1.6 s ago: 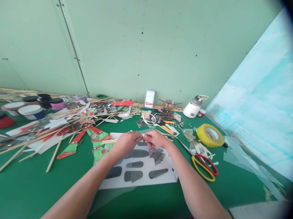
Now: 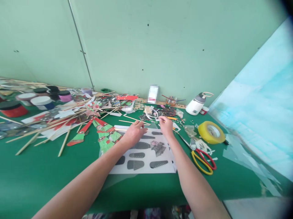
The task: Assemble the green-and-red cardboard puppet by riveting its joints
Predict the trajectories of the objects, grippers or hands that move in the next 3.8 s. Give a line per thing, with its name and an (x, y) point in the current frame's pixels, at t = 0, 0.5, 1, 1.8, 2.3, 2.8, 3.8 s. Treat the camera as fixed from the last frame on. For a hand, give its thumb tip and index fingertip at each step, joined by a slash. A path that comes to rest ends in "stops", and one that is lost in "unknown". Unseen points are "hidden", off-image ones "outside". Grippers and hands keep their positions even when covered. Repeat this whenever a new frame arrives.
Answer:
red and yellow scissors: (198, 156) (195, 153) (204, 157) (148, 137) (150, 139) (151, 141) (153, 141)
single wooden stick: (126, 130) (122, 136) (120, 135) (113, 136) (116, 136) (118, 137) (119, 137)
left hand: (146, 130)/(147, 131) (144, 130)/(144, 133) (142, 127)/(144, 132) (133, 120)/(136, 125) (137, 124)/(138, 130) (140, 125)/(140, 130) (140, 127)/(142, 130)
right hand: (161, 119)/(157, 118) (196, 153)/(194, 150) (197, 158)/(191, 149) (138, 137)/(140, 128) (142, 139)/(144, 133) (148, 135)/(144, 134) (149, 135)/(145, 133)

